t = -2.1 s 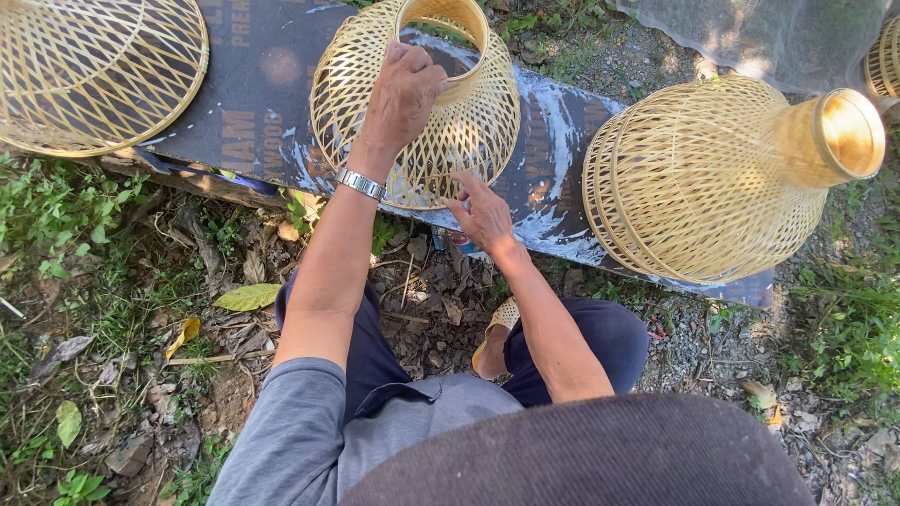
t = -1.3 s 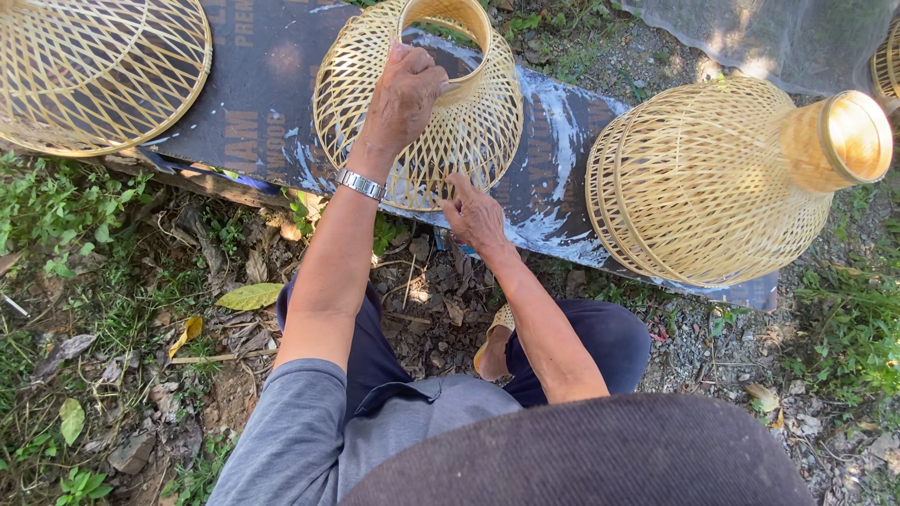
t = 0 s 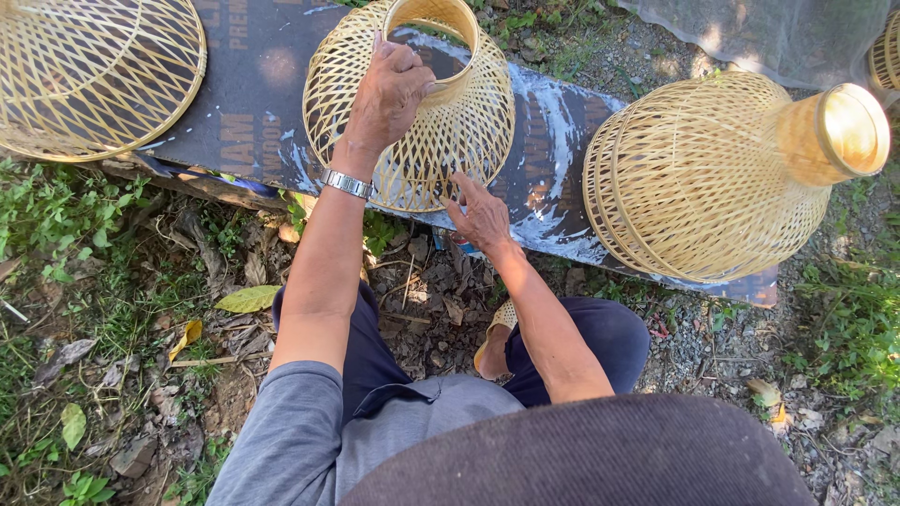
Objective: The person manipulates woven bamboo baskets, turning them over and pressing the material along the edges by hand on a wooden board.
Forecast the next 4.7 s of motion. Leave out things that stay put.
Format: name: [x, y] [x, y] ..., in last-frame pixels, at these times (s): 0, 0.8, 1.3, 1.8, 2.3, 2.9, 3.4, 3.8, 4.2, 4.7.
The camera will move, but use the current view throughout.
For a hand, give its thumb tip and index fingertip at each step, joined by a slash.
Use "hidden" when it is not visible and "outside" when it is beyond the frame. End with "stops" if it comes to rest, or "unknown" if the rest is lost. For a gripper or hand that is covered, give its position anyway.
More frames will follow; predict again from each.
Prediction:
left hand: [430, 86]/[430, 80] [421, 89]/[429, 81] [439, 86]/[434, 83] [438, 80]/[434, 75] [401, 53]/[386, 44] [454, 86]/[451, 79] [453, 83]/[447, 81] [440, 78]/[444, 73] [430, 77]/[432, 66] [427, 78]/[429, 70]
right hand: [449, 201]/[455, 177] [462, 198]/[466, 174] [451, 214]/[461, 180] [448, 221]/[459, 180] [469, 213]/[477, 201] [450, 199]/[453, 175] [443, 195]/[450, 176] [448, 203]/[454, 181] [427, 201]/[431, 175] [419, 196]/[421, 174]

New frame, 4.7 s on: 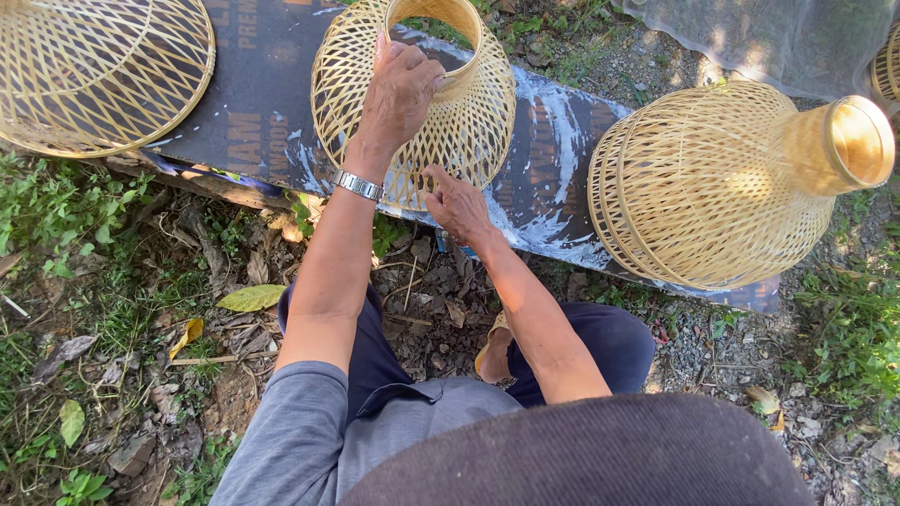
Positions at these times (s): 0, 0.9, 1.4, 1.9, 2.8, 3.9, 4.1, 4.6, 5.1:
left hand: [437, 81]/[440, 73] [436, 89]/[435, 87] [438, 86]/[436, 84] [447, 93]/[444, 88] [435, 94]/[436, 78] [437, 89]/[434, 86] [434, 88]/[431, 85] stops
right hand: [426, 198]/[428, 176] [448, 203]/[455, 175] [443, 199]/[450, 180] [439, 209]/[446, 184] [440, 215]/[448, 189] [421, 207]/[426, 187] stops

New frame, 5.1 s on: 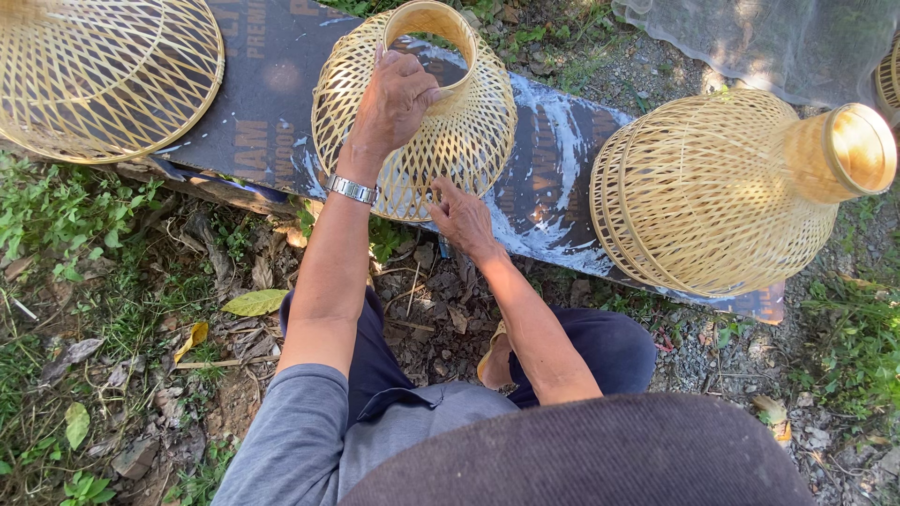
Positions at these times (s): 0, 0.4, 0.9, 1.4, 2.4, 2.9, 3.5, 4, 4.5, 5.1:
right hand: [427, 208]/[435, 189] [430, 216]/[435, 192] [414, 228]/[420, 197] [398, 222]/[399, 189] [443, 217]/[451, 197] [431, 209]/[438, 187] [430, 212]/[436, 187] [440, 215]/[447, 194] [415, 217]/[419, 187] [409, 215]/[416, 189]

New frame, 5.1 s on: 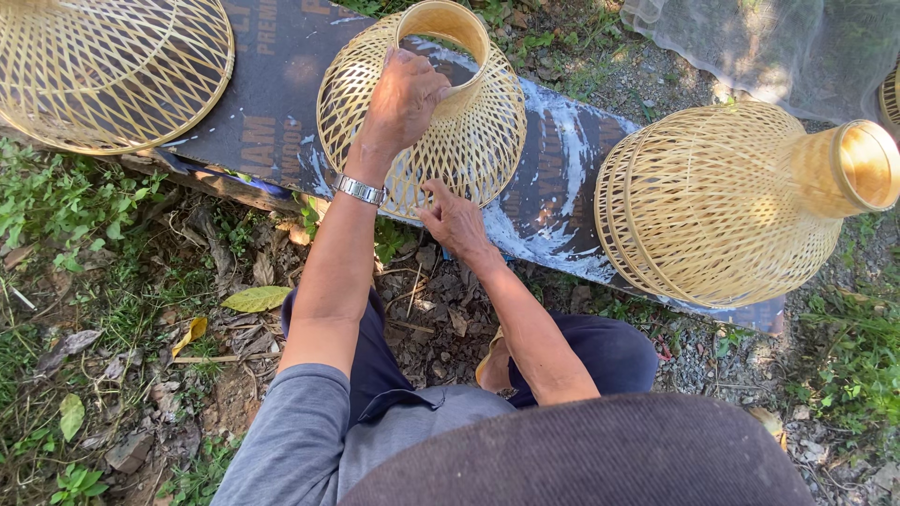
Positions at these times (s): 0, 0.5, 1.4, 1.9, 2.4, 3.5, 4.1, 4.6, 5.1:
right hand: [418, 213]/[426, 187] [402, 212]/[407, 180] [424, 215]/[429, 188] [420, 226]/[423, 196] [447, 220]/[456, 199] [443, 228]/[450, 206] [439, 218]/[445, 198] [458, 209]/[468, 196] [457, 208]/[468, 187]

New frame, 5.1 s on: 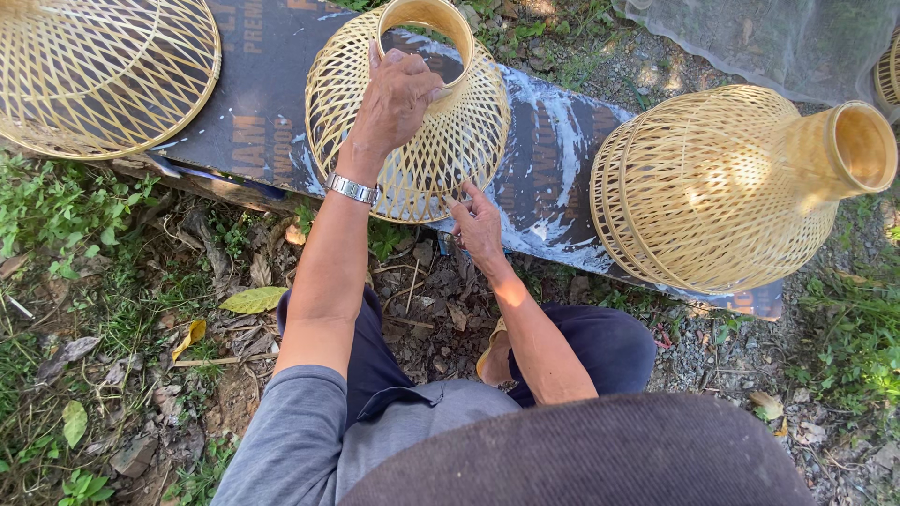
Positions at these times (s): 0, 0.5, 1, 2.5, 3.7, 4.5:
right hand: [451, 206]/[461, 184] [452, 206]/[460, 186] [459, 201]/[465, 180] [456, 221]/[465, 199] [431, 229]/[437, 202] [428, 211]/[432, 186]

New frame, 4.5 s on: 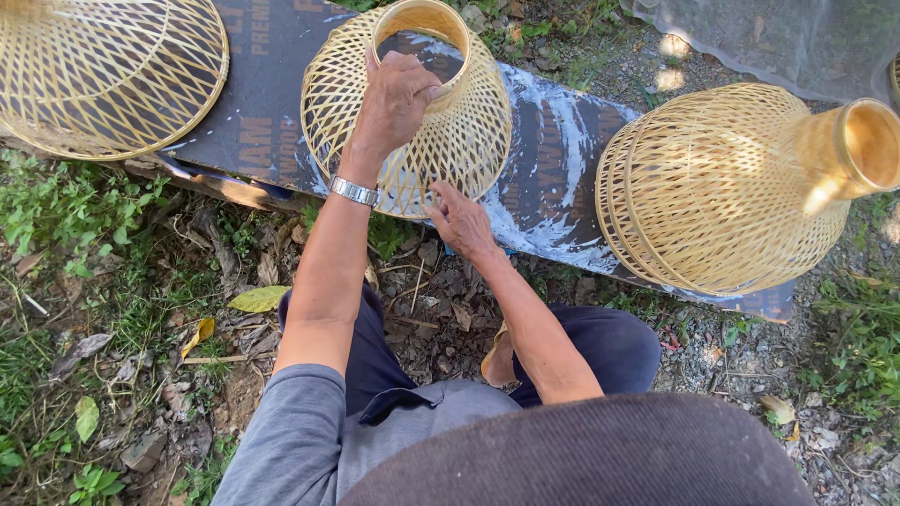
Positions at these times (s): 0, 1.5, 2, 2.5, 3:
left hand: [435, 92]/[434, 94] [426, 94]/[428, 106] [437, 97]/[438, 94] [423, 102]/[429, 98] [398, 82]/[399, 61]
right hand: [429, 213]/[432, 187] [468, 212]/[477, 200] [461, 197]/[480, 166] [457, 199]/[470, 172] [480, 181]/[491, 157]

